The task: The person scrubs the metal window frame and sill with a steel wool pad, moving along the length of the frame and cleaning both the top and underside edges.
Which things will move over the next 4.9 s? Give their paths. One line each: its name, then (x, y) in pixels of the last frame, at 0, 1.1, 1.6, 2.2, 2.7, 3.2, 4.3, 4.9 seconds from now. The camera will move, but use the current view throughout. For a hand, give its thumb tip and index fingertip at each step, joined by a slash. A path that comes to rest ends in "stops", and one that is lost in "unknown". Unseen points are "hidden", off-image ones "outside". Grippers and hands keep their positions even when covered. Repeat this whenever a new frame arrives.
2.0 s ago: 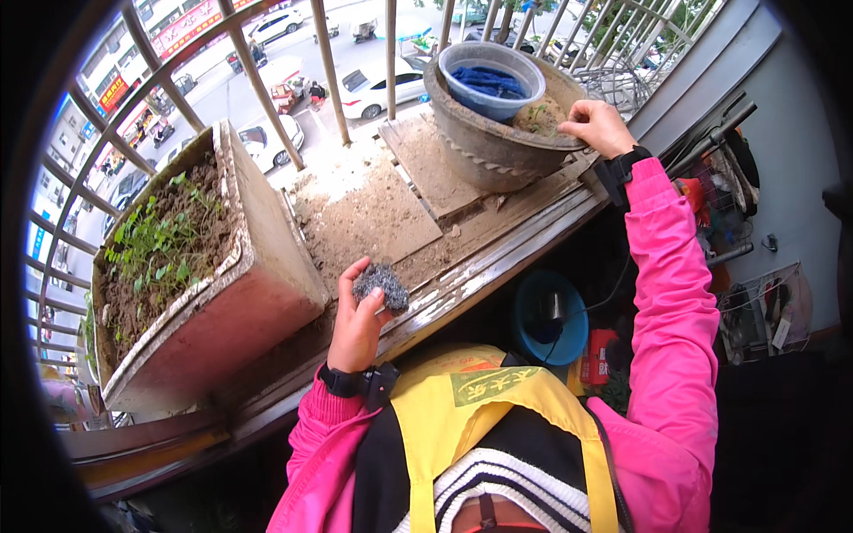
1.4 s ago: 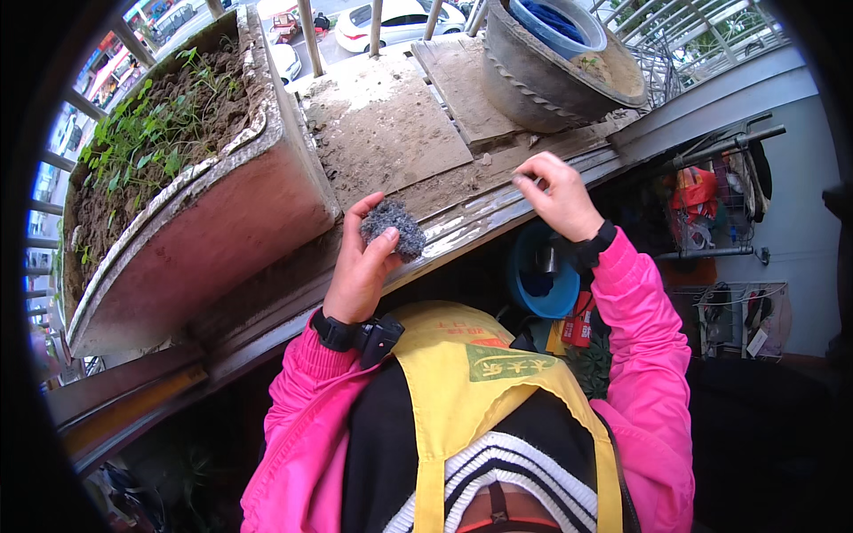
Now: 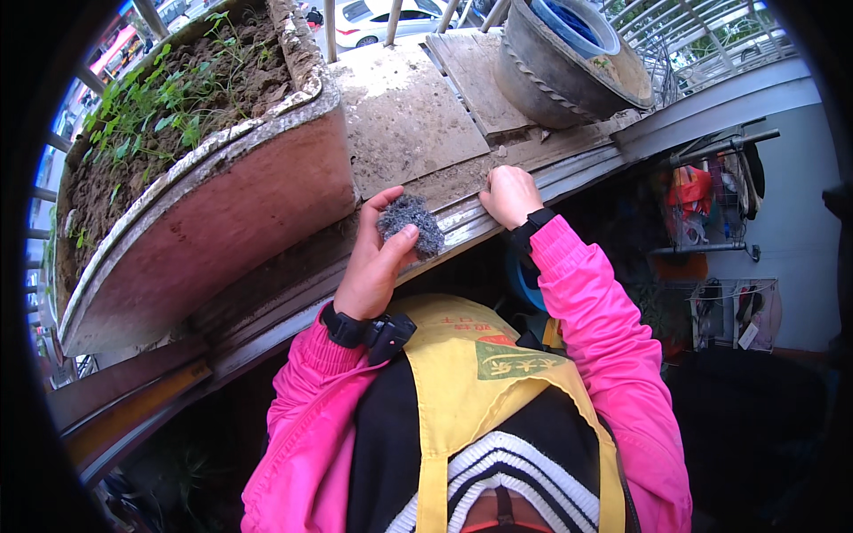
gray steel wool pad: (411, 227) (429, 191) (430, 191) (380, 220) (351, 251) (394, 234) (416, 215) (423, 194)
left hand: (412, 227)/(402, 191) (434, 191)/(417, 159) (437, 193)/(420, 162) (381, 222)/(365, 188) (349, 256)/(333, 220) (396, 233)/(381, 199) (418, 217)/(405, 183) (427, 194)/(413, 160)
right hand: (487, 193)/(495, 193) (621, 81)/(625, 84) (625, 81)/(629, 87) (544, 134)/(552, 135) (494, 205)/(483, 198) (509, 202)/(514, 196) (520, 181)/(520, 175) (622, 81)/(623, 81)

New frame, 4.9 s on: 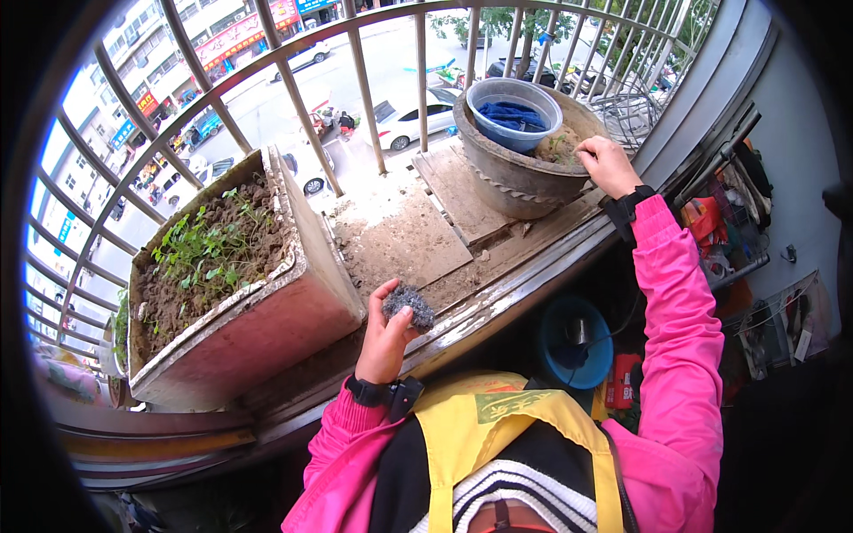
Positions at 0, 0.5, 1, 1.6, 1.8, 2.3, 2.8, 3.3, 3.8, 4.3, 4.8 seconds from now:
gray steel wool pad: (408, 308) (419, 306) (458, 301) (521, 276) (574, 252) (604, 217) (572, 240) (573, 235) (612, 213) (596, 215) (619, 208)
left hand: (408, 309)/(399, 281) (419, 307)/(410, 281) (464, 296)/(451, 276) (474, 308)/(460, 283) (446, 302)/(450, 291) (433, 296)/(437, 286) unknown
right hand: (579, 151)/(581, 149) (579, 169)/(589, 166) (484, 321)/(468, 283) (522, 285)/(516, 268) (574, 257)/(570, 245) (612, 220)/(607, 207) (576, 245)/(572, 231) (576, 242)/(572, 227) (620, 220)/(615, 204) (603, 211)/(602, 211) (626, 210)/(618, 196)

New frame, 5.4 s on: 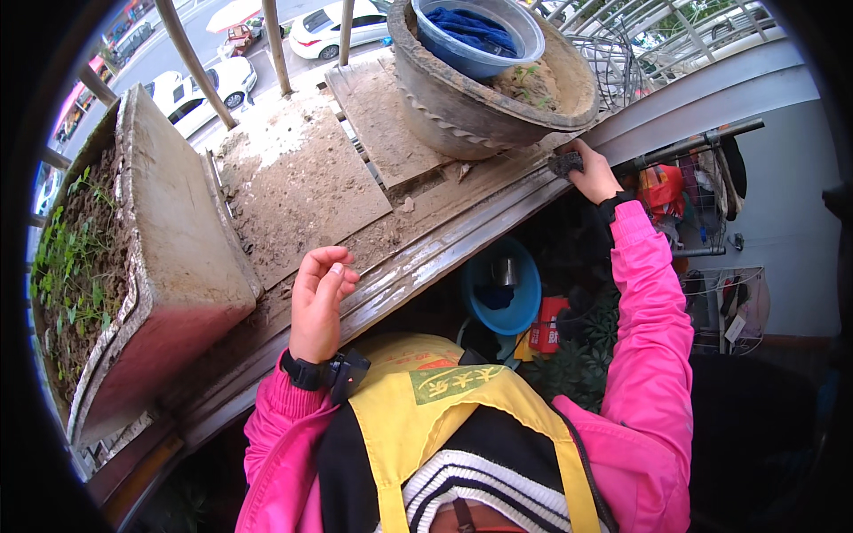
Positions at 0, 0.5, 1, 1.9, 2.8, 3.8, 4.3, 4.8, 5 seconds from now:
gray steel wool pad: (565, 164) (515, 192) (551, 166) hidden (476, 220) (520, 185) (555, 162) stops
left hand: (337, 266)/(342, 252) (340, 270)/(346, 255) (332, 273)/(336, 258) (320, 285)/(325, 268) (323, 292)/(329, 276) (322, 293)/(327, 276) (317, 286)/(322, 269) stops
right hand: (572, 169)/(566, 150) (525, 196)/(519, 179) (557, 172)/(554, 155) (563, 157)/(563, 158) (486, 226)/(487, 206) (511, 193)/(510, 175) (566, 165)/(559, 152) (556, 156)/(558, 157) (555, 166)/(558, 156)

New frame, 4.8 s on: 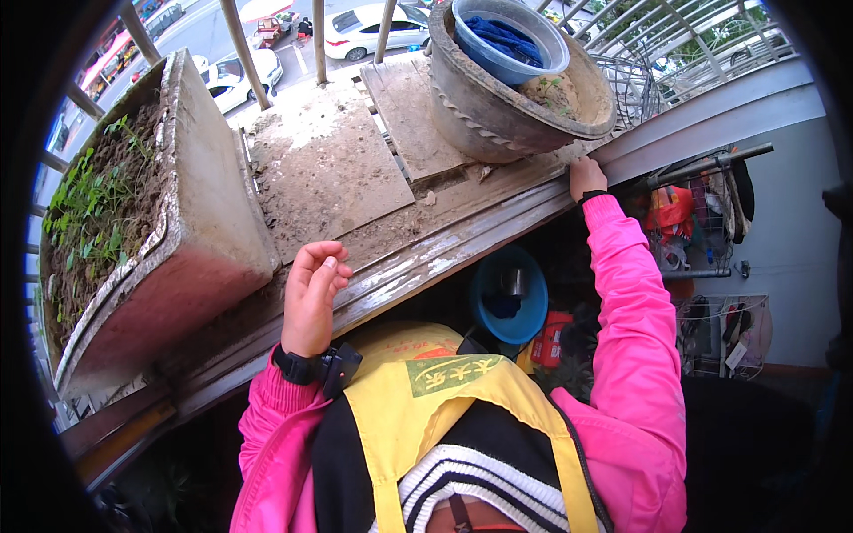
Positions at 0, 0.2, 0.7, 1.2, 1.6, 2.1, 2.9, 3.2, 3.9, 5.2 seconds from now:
gray steel wool pad: (572, 174) (572, 173) (561, 179) (525, 197) (531, 191) (424, 241) (447, 232) (536, 189) (583, 190) (568, 185)
right hand: (572, 169)/(574, 171) (571, 179)/(574, 170) (561, 182)/(562, 172) (528, 203)/(528, 192) (531, 196)/(533, 188) (431, 248)/(431, 234) (453, 233)/(458, 222) (533, 194)/(540, 187) (581, 197)/(588, 184) (565, 192)/(569, 182)

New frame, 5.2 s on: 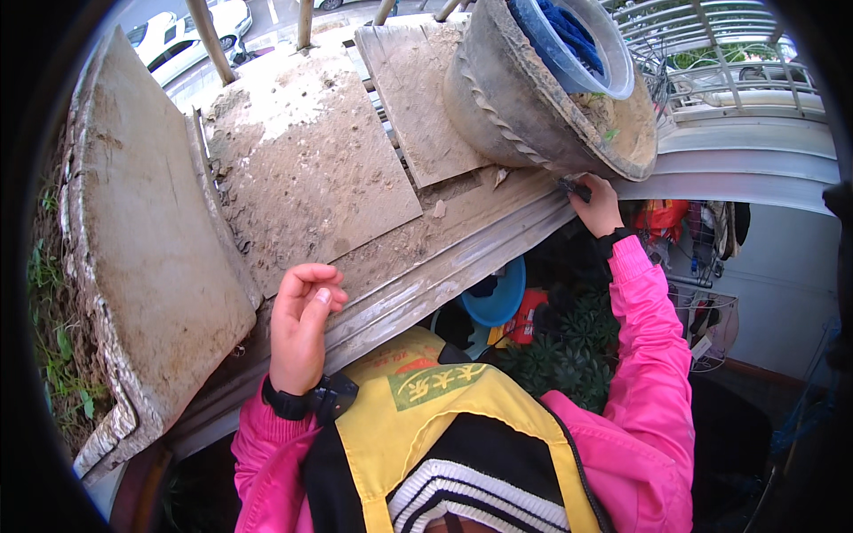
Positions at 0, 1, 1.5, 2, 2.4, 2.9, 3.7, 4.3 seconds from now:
gray steel wool pad: (576, 188) (495, 233) (589, 184) (583, 181) (577, 182) (517, 217) (501, 220) (560, 190)
right hand: (571, 196)/(577, 185) (510, 236)/(509, 227) (586, 189)/(587, 180) (589, 181)/(585, 172) (578, 184)/(579, 179) (528, 219)/(528, 212) (506, 224)/(511, 220) (566, 192)/(566, 187)

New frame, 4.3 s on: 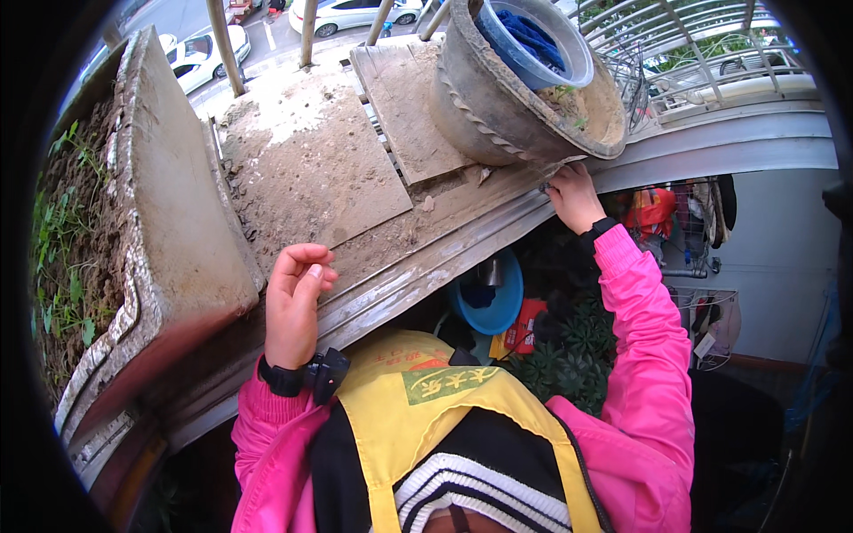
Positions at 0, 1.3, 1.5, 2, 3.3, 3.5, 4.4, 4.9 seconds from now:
gray steel wool pad: (544, 188) (489, 220) (561, 188) (514, 215) (497, 241) (485, 246) (483, 246) (470, 249)
right hand: (550, 190)/(550, 185) (497, 227)/(498, 221) (563, 191)/(564, 188) (517, 220)/(520, 217) (501, 246)/(508, 245) (493, 248)/(499, 245) (490, 251)/(495, 250) (478, 251)/(485, 251)

